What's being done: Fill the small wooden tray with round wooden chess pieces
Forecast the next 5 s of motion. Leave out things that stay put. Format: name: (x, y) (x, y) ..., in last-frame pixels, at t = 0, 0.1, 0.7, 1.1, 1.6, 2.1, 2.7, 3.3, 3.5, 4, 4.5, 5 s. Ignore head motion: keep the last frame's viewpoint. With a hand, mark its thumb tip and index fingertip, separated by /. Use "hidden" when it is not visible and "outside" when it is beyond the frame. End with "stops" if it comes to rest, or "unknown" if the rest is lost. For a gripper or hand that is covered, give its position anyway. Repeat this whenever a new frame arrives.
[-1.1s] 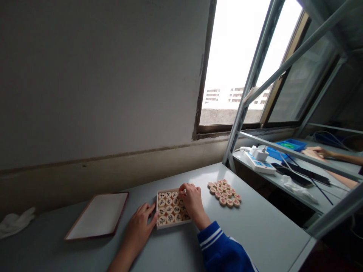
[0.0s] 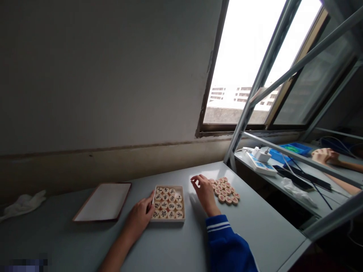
round wooden chess piece: (197, 182) (206, 182) stops
round wooden chess piece: (178, 199) (178, 199) (180, 196) (195, 189) (208, 188) (207, 188) hidden hidden hidden hidden hidden hidden
round wooden chess piece: (179, 206) (179, 206) (179, 206) (179, 206) (179, 206) (177, 210) (202, 197) (204, 196) (207, 194) (207, 195) (211, 193) hidden
round wooden chess piece: (179, 215) (179, 215) (179, 215) (179, 215) (179, 215) (179, 215) (179, 215) (179, 215) (179, 215) (179, 215) (179, 215) (208, 200)
right hand: (193, 181)/(191, 182) (184, 186)/(182, 185) (178, 201)/(179, 196) (195, 187)/(196, 186) (207, 187)/(208, 188) (176, 208)/(177, 204) (201, 191)/(204, 190) (206, 193)/(206, 192) (208, 195)/(207, 195) (205, 192)/(204, 193) (177, 217)/(178, 215) (207, 197)/(208, 196)

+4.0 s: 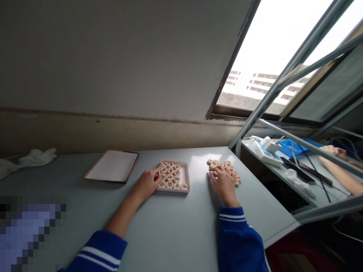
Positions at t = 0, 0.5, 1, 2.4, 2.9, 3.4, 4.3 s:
round wooden chess piece: (184, 187) (184, 186) (212, 178) (221, 176) hidden hidden hidden
round wooden chess piece: (176, 167) (176, 167) (176, 167) (181, 165) (207, 169) (209, 162) (209, 162)
right hand: (210, 171)/(208, 171) (182, 188)/(183, 186) (212, 175)/(213, 175) (181, 169)/(180, 165) (207, 166)/(208, 166) (186, 165)/(184, 160) (180, 174)/(178, 172)

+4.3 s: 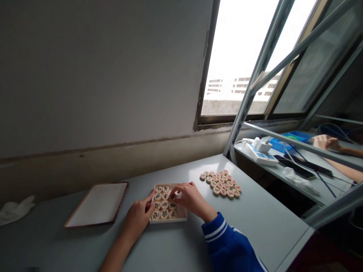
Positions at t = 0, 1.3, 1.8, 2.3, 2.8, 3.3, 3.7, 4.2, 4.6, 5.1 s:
round wooden chess piece: (173, 196) (204, 179) hidden hidden hidden hidden hidden hidden hidden hidden
round wooden chess piece: (172, 206) (172, 206) (173, 204) (187, 188) (210, 188) (208, 189) hidden hidden hidden hidden
round wooden chess piece: (172, 214) (172, 214) (172, 214) (172, 214) (172, 214) (172, 214) (173, 211) (208, 195) hidden hidden
round wooden chess piece: (166, 189) (166, 189) (166, 189) (166, 189) (166, 189) (166, 189) (166, 189) (166, 189) (166, 189) (177, 182)
right hand: (174, 198)/(171, 196) (205, 181)/(200, 179) (177, 197)/(171, 192) (187, 192)/(188, 187) (207, 188)/(205, 187) (170, 216)/(166, 210) (171, 215)/(169, 212) (209, 194)/(205, 192) (192, 191)/(187, 186) (177, 183)/(174, 180)

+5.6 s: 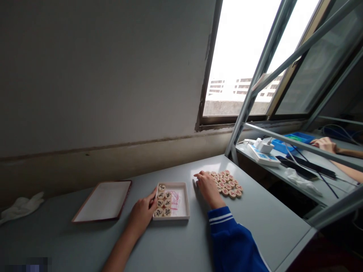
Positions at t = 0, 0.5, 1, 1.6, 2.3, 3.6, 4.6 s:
round wooden chess piece: (168, 195) (168, 195) (168, 195) (168, 195) (176, 186) hidden hidden
right hand: (200, 180)/(193, 177) (202, 175)/(200, 175) (195, 177)/(194, 172) (189, 180)/(186, 179) (176, 190)/(176, 185) (169, 202)/(167, 198) (186, 194)/(180, 190)

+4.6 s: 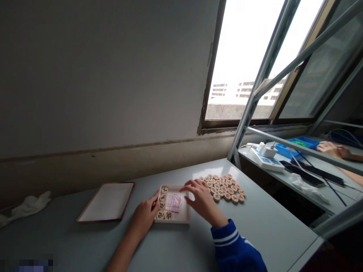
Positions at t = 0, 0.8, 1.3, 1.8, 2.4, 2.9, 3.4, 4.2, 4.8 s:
round wooden chess piece: (168, 216) (176, 208) (198, 200) hidden hidden hidden hidden hidden hidden
right hand: (188, 197)/(182, 193) (177, 215)/(176, 204) (200, 205)/(193, 198) (197, 188)/(195, 176) (197, 184)/(196, 174) (206, 186)/(201, 176) (204, 189)/(200, 179) (171, 200)/(165, 192) (169, 200)/(164, 191)

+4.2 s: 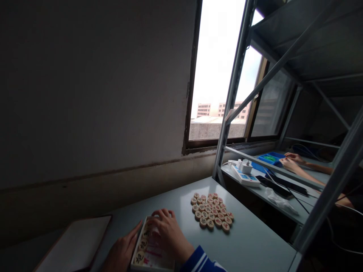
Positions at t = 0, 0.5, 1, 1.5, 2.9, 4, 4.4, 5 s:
round wooden chess piece: (150, 224) (149, 227) (164, 208) hidden hidden hidden hidden hidden
round wooden chess piece: (139, 258) (139, 258) (139, 258) (139, 258) (139, 258) (139, 265) (187, 233) (196, 225)
left hand: (136, 233)/(144, 223) (141, 238)/(144, 222) (139, 240)/(141, 221) (139, 236)/(140, 221) stops
right hand: (153, 232)/(146, 222) (151, 232)/(145, 222) (164, 212)/(161, 206) (171, 214)/(165, 207) (146, 249)/(148, 238) (139, 271)/(137, 257) (189, 231)/(188, 225) (152, 254)/(149, 233)

